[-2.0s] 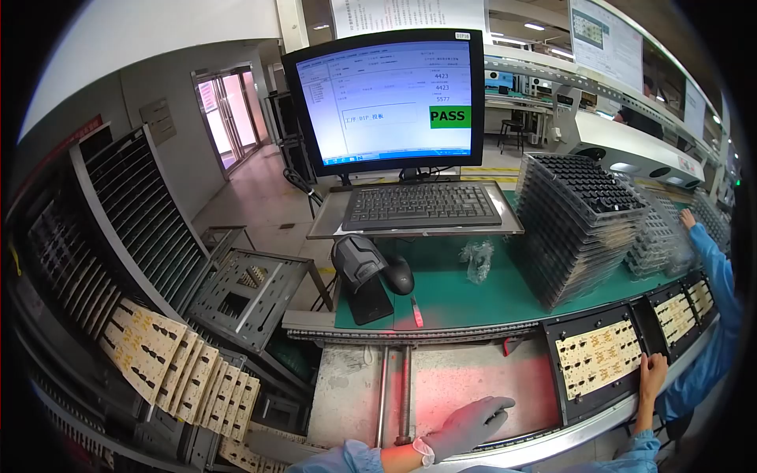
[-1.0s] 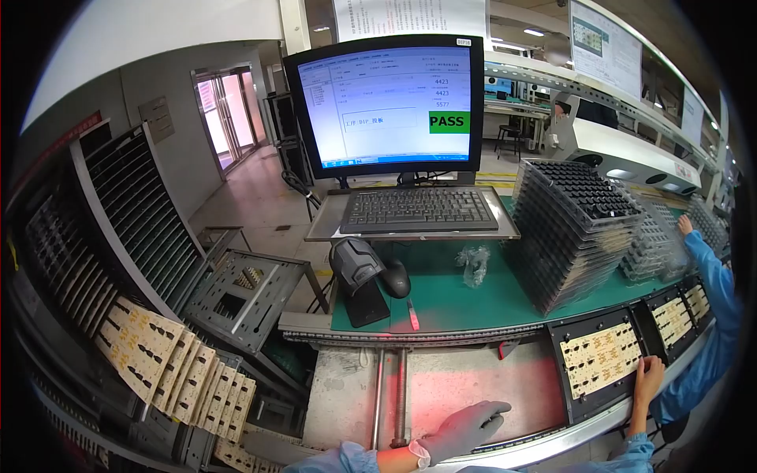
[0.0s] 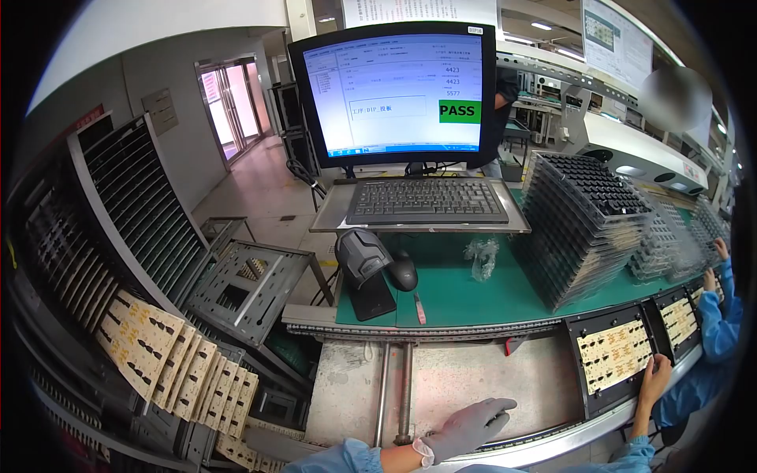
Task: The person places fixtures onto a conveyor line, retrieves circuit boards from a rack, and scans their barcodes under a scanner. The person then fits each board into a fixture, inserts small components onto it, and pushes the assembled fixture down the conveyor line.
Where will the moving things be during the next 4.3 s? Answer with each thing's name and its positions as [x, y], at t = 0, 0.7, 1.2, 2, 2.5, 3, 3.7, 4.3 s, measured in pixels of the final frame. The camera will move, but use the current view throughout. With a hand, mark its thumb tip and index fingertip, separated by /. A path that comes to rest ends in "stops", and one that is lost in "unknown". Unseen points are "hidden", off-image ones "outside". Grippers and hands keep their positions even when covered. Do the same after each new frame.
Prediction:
black fixture tray: hidden hidden hidden hidden outside outside [446, 388] [441, 391]
left hand: [505, 417]/[512, 403] [507, 416]/[511, 403] [508, 417]/[513, 401] outside unknown
right hand: [654, 359]/[657, 359] [654, 360]/[656, 362] [656, 358]/[657, 358] outside outside outside [525, 347]/[503, 353] [613, 364]/[575, 416]

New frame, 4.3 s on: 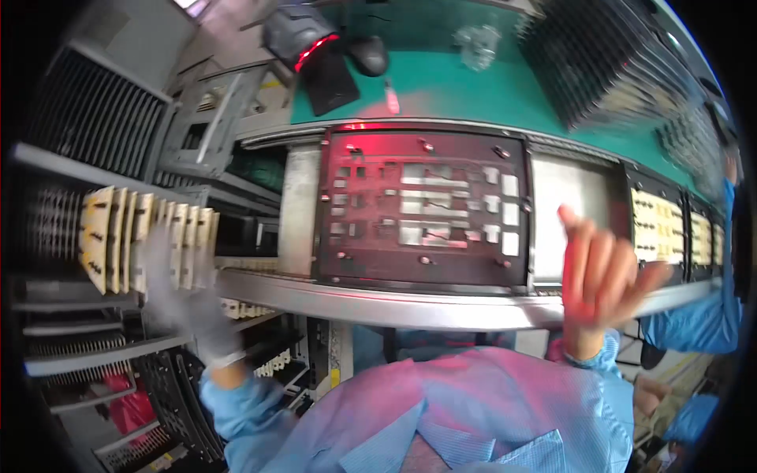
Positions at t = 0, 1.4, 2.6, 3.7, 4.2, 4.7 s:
cream circuit board: [97, 236] [199, 335] [383, 93] [511, 193] [476, 196] [472, 206]
left hand: [192, 247]/[163, 226] [230, 466]/[201, 420] [266, 224]/[256, 203] [272, 226]/[264, 201] [327, 246]/[318, 213] [407, 265]/[408, 226]
right hand: [671, 257]/[601, 315] [427, 186]/[306, 241] [402, 114]/[379, 96] [550, 192]/[526, 154] [467, 150]/[465, 162] [516, 238]/[518, 195]

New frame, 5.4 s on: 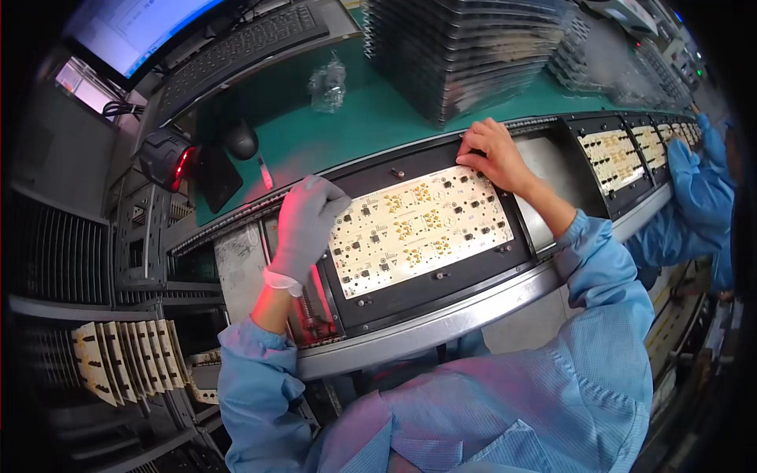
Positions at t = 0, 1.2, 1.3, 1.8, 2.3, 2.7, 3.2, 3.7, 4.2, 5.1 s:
black fixture tray: [420, 234] [409, 233] [404, 233] [370, 234] [373, 236] [376, 238] stops
cream circuit board: [419, 229] [409, 235] [403, 234] [367, 233] [371, 235] [375, 237] stops
black fixture tray: hidden hidden hidden hidden [148, 425] [143, 454] [144, 387] [207, 276] [210, 274] [222, 279]
cream circuit board: [90, 361] [90, 361] [90, 361] [90, 361] [90, 361] [90, 361] [90, 361] [90, 361] [90, 361] [78, 345]
left hand: [337, 201]/[331, 200] [281, 304]/[264, 263] [244, 313]/[228, 277] [127, 406]/[118, 401] [165, 472]/outside outside [152, 441]/[147, 427] [158, 293]/[163, 280] [157, 296]/[155, 280] [95, 382]/[91, 380]
right hand: [462, 161]/[468, 157] [507, 251]/[515, 258] [507, 251]/[514, 259] [436, 239]/[450, 228] [182, 357]/[179, 353] [179, 377]/[176, 376] [135, 371]/[139, 346] [255, 242]/[255, 248] [262, 240]/[270, 230] [174, 312]/[184, 320]

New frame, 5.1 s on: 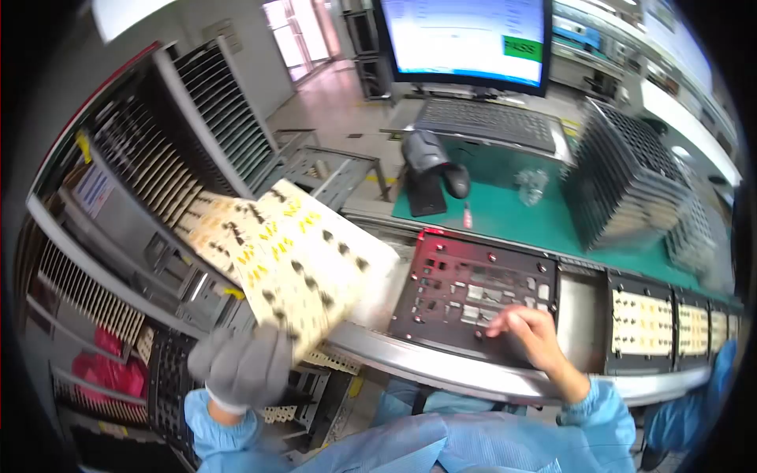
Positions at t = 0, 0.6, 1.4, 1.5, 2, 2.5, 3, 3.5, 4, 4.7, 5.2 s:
black fixture tray: [479, 296] [479, 296] [479, 296] [479, 296] [479, 296] [479, 296] [479, 296] [479, 296] [479, 296] [479, 296] [545, 295]
cream circuit board: [307, 266] [501, 255] [479, 209] [480, 207] [489, 240] [530, 271] [520, 298] [520, 301] [523, 306] [531, 308] [533, 308]
left hand: [278, 339]/[280, 332] [396, 279]/[392, 254] [388, 285]/[388, 268] [388, 285]/[388, 268] [389, 286]/[390, 271] [390, 288]/[391, 275] [437, 304]/[444, 284] [464, 335]/[470, 317] [481, 308]/[484, 289] [498, 261]/[497, 256] [496, 275]/[496, 272]
right hand: [509, 315]/[490, 329] [520, 271]/[502, 257] [488, 216]/[475, 210] [487, 214]/[475, 207] [503, 253]/[489, 242] [565, 259]/[552, 255] [527, 269]/[526, 277] [547, 335]/[554, 299] [552, 330]/[561, 298] [580, 305]/[591, 274] [579, 282]/[588, 267]

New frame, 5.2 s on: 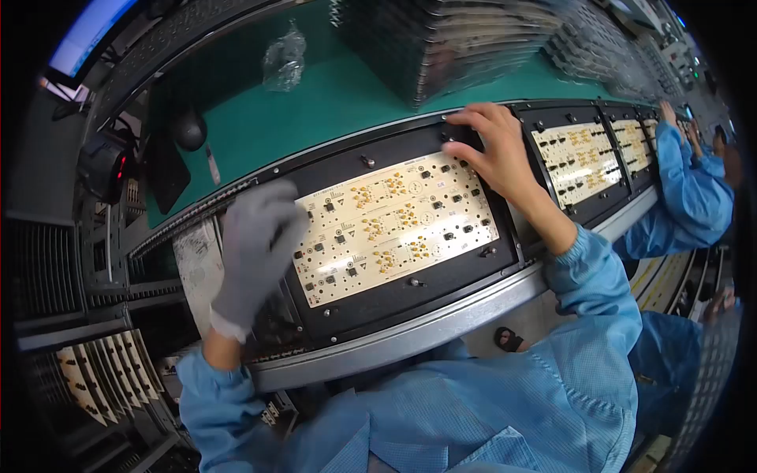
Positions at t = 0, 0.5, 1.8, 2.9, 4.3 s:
cream circuit board: [393, 227] [386, 223] [382, 225] [380, 217] [388, 224]
left hand: [302, 222]/[300, 217] [346, 313]/[346, 302] [342, 300]/[343, 267] [341, 303]/[350, 276] [321, 323]/[319, 296]
right hand: [450, 148]/[455, 120] [440, 136]/[450, 132] [484, 258]/[487, 247] [460, 250]/[482, 235] [486, 241]/[490, 243]

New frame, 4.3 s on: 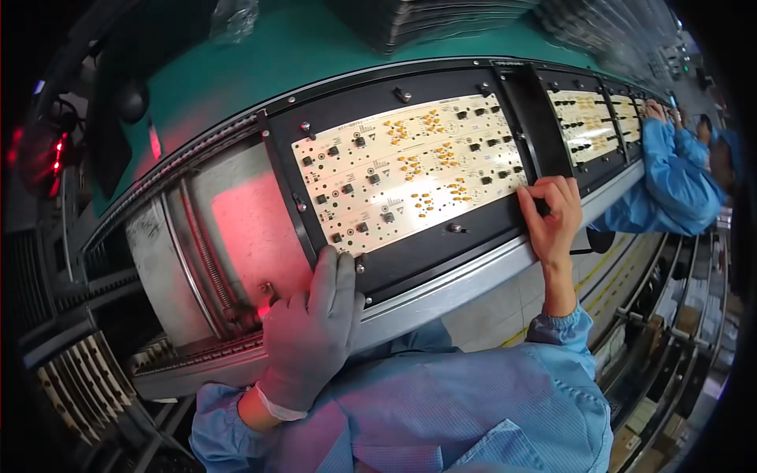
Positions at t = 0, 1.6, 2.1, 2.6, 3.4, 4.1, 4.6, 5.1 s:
black fixture tray: [408, 180] hidden hidden [425, 143] stops
cream circuit board: [409, 173] hidden hidden [426, 141] stops
black fixture tray: hidden hidden [213, 464] [195, 332] [219, 242] stops
cream circuit board: [59, 402] [59, 402] [59, 402] [59, 402] [59, 402] [59, 402] [101, 345] [173, 278]

